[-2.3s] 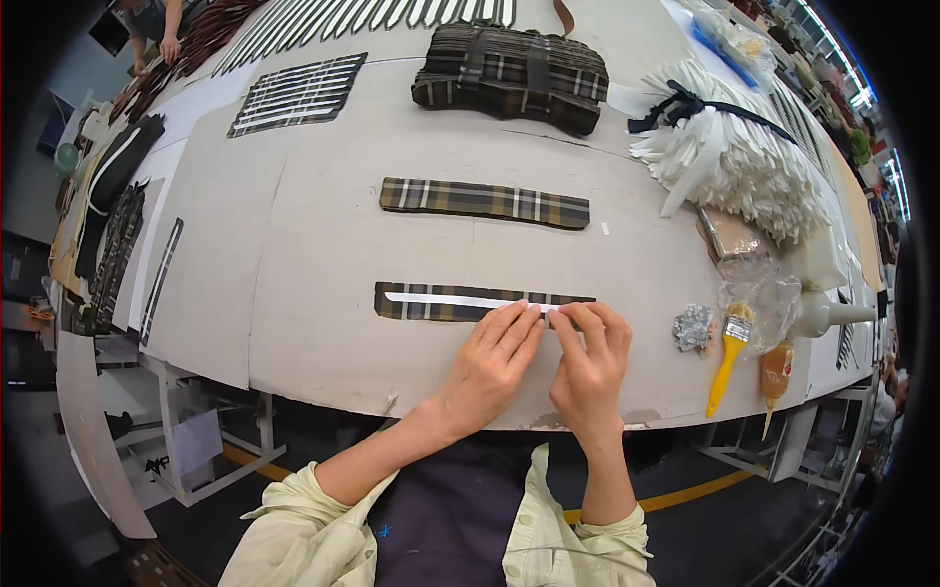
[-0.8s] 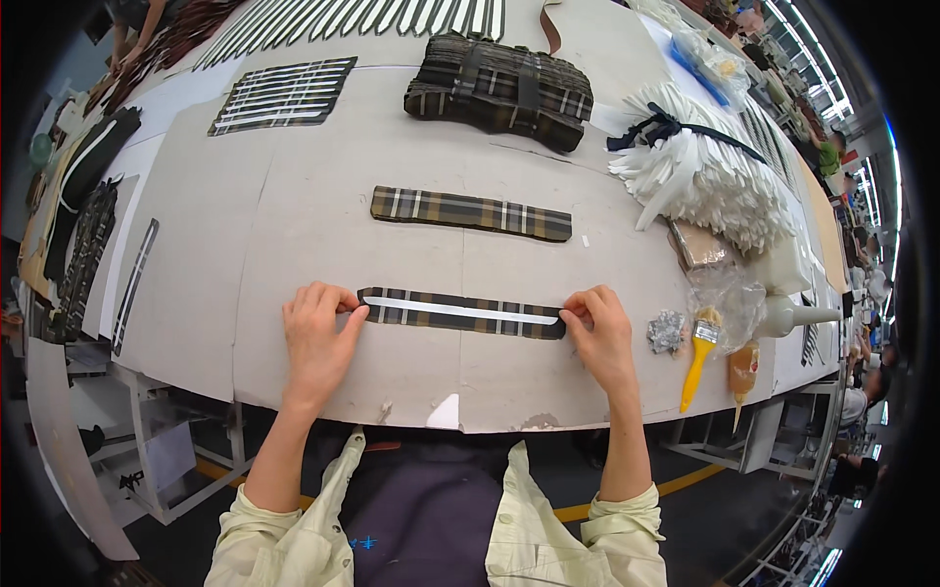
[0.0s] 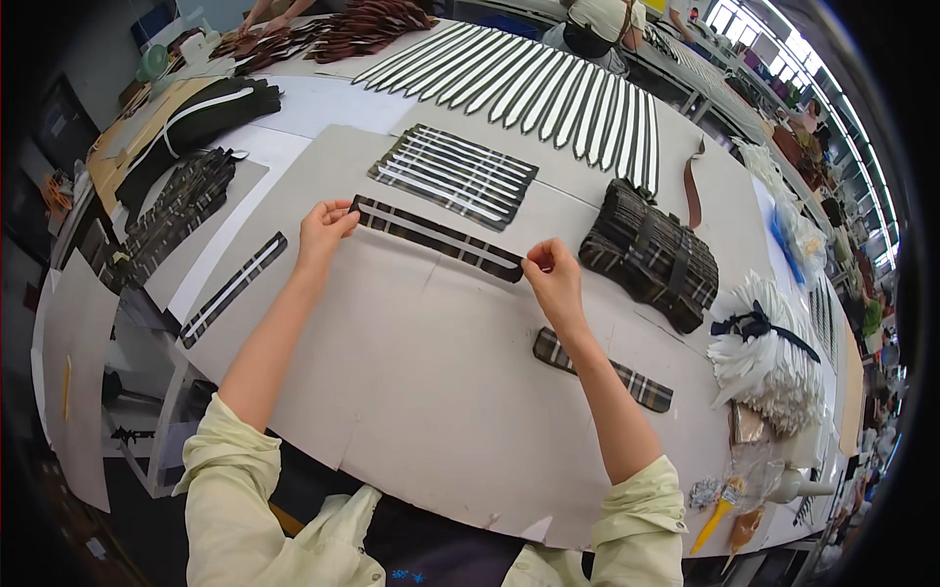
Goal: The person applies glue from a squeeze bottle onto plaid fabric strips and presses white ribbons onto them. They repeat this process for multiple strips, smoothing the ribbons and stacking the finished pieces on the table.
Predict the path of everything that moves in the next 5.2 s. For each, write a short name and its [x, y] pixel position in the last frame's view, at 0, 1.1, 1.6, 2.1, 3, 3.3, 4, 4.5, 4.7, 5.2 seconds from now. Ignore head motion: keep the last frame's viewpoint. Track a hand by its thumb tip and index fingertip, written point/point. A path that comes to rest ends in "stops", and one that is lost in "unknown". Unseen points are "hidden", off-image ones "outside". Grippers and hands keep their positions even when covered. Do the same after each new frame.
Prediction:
plaid fabric strip with white ribbon: [438, 239] [434, 209] stops
plaid fabric strip: [605, 370] [605, 370] [601, 369] [605, 371] [582, 446] [589, 453] [571, 439] stops
amber glue squeeze bottle: [743, 530] [743, 530] [743, 530] [743, 530] [743, 530] [743, 530] [743, 514] [715, 531] [665, 509] [564, 504]
left hand: [356, 214]/[349, 205] [366, 184]/[359, 171] [353, 193]/[347, 185] [533, 359]/[543, 349] [546, 423]/[553, 405] [510, 426]/[514, 407] [491, 402]/[493, 380] [493, 414]/[497, 391] [474, 424]/[475, 401] [485, 456]/[496, 431]
right hand: [527, 261]/[533, 259] [527, 234]/[529, 225] [571, 353]/[576, 351] [573, 338]/[574, 339] [599, 446]/[610, 437] [650, 472]/[659, 467] [733, 514]/[751, 512] [719, 548]/[725, 507] [665, 523]/[679, 479] [525, 508]/[585, 479]

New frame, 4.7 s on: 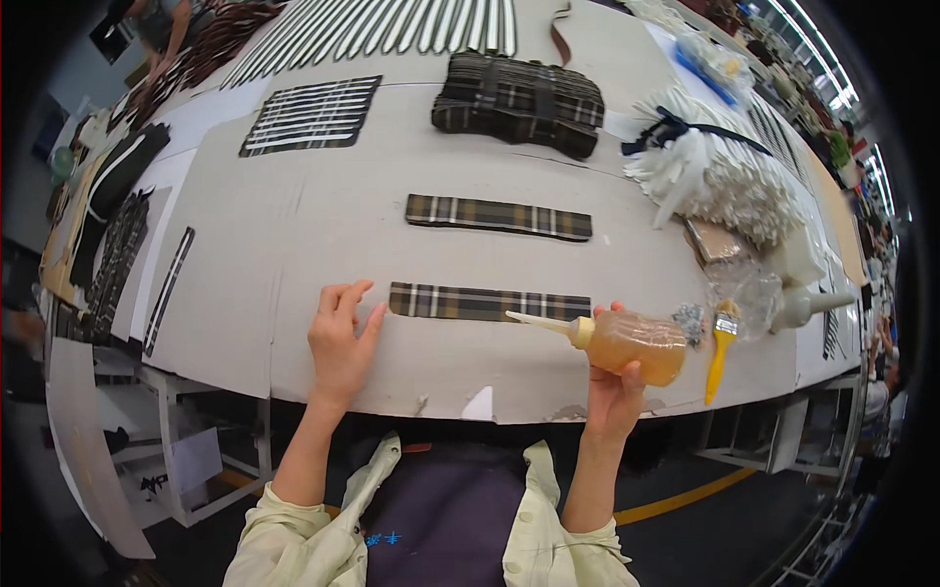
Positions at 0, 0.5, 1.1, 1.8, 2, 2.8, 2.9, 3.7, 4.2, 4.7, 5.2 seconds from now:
amber glue squeeze bottle: [629, 346] [472, 358] [484, 375] [553, 390] [571, 388] [797, 357] [770, 354] stops
left hand: [377, 312]/[368, 288] [402, 343]/[397, 310] [402, 344]/[396, 309] [393, 343]/[391, 311] [393, 343]/[387, 312] [369, 331]/[360, 289] [370, 329]/[363, 288] [367, 322]/[364, 298] stops
right hand: [635, 364]/[642, 312] [438, 378]/[490, 324] [455, 386]/[503, 344] [527, 394]/[572, 375] [546, 390]/[591, 374] [793, 366]/[812, 342] [767, 363]/[782, 344] [678, 200]/[672, 199] [679, 187]/[673, 190] [673, 172]/[669, 178] [669, 164]/[664, 174]

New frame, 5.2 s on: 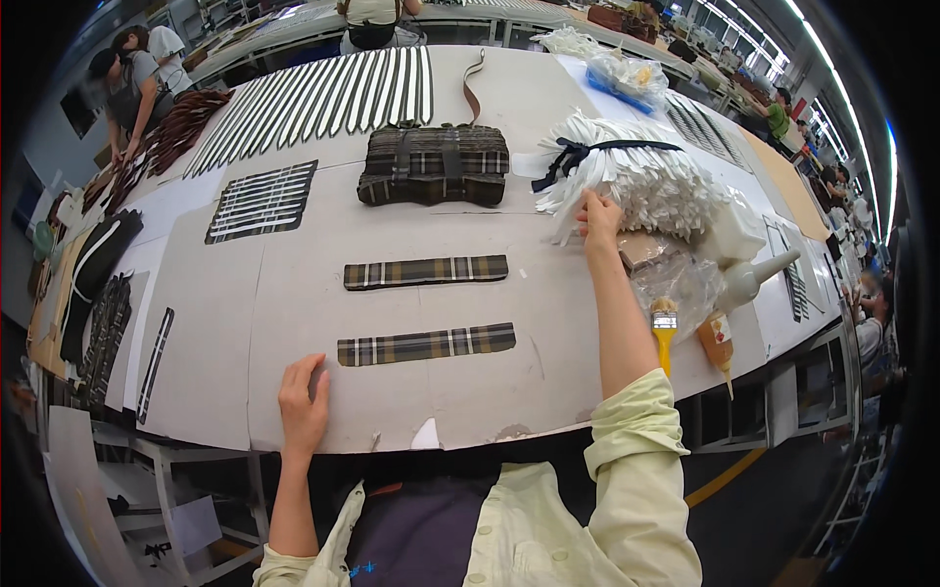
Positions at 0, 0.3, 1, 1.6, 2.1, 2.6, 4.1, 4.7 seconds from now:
white ribbon: [576, 211] [586, 240] [612, 238] [596, 247] [591, 246] [595, 262] [501, 366] [429, 400]
left hand: [323, 377]/[320, 359] [324, 376]/[322, 358] [462, 325]/[467, 322] [598, 263]/[596, 265] [589, 262]/[588, 261] [589, 271]/[585, 271] [498, 344]/[499, 346] [383, 423]/[387, 423]
right hand: [583, 191]/[582, 201] [594, 220]/[589, 232] [612, 243]/[607, 250] [600, 274]/[599, 276] [594, 265]/[596, 272] [599, 275]/[592, 280] [613, 265]/[611, 271] [476, 368]/[470, 367]

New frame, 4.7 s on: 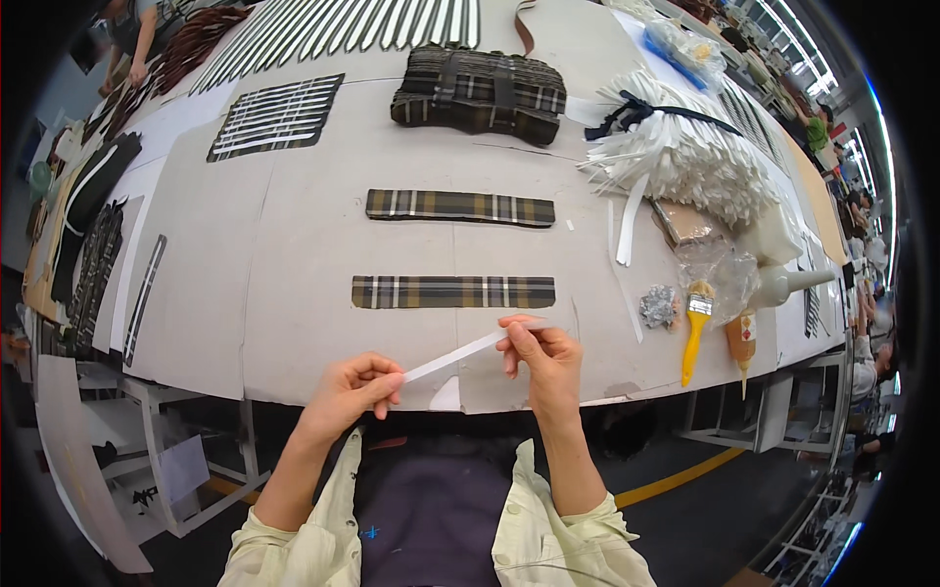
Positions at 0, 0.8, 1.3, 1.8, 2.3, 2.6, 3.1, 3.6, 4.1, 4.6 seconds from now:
white ribbon: [454, 355] [456, 305] [453, 297] [454, 298] [453, 296] [453, 294] [450, 293] [455, 291] [454, 293] [446, 293]
left hand: [398, 377]/[401, 377] [361, 302]/[360, 301] [360, 297]/[355, 299] [361, 296]/[356, 298] [364, 294]/[358, 297] [365, 293]/[359, 296] [339, 286]/[340, 273] [498, 325]/[515, 296] [462, 338]/[475, 306] [375, 324]/[382, 295]
right hand: [512, 325]/[504, 322] [550, 300]/[551, 303] [544, 294]/[550, 297] [544, 294]/[549, 296] [544, 294]/[550, 296] [543, 293]/[549, 294] [539, 292]/[547, 294] [564, 297]/[568, 278] [522, 328]/[506, 298] [526, 327]/[506, 299]

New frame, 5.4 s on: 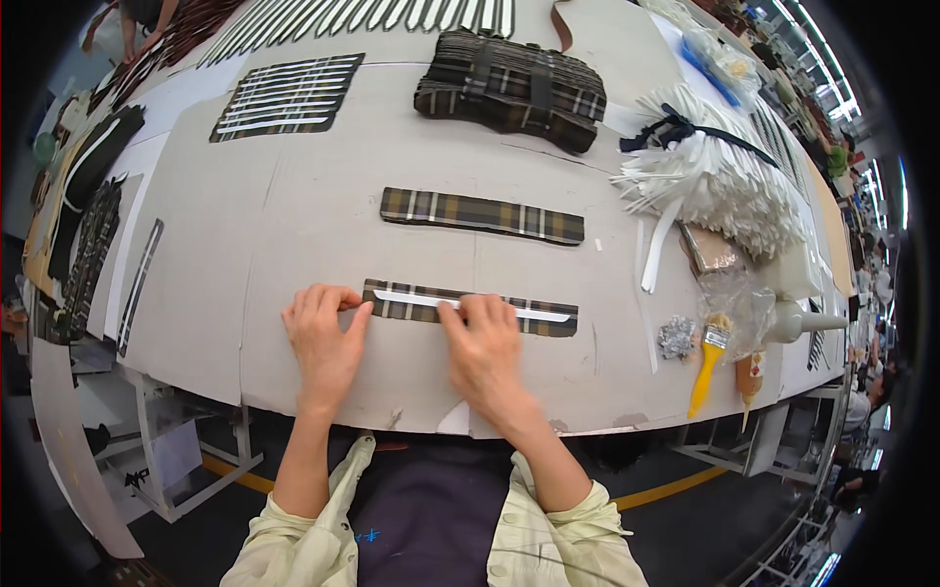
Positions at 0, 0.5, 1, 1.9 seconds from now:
plaid fabric strip: [470, 310] [470, 308] [436, 301] [298, 231]
white ribbon: [470, 307] [470, 305] [436, 299] [298, 228]
left hand: [364, 307]/[354, 304] [365, 307]/[357, 303] [337, 301]/[328, 298] [215, 223]/[213, 207]
right hand: [461, 338]/[447, 303] [580, 314]/[584, 309] [566, 306]/[570, 299] [375, 198]/[377, 193]

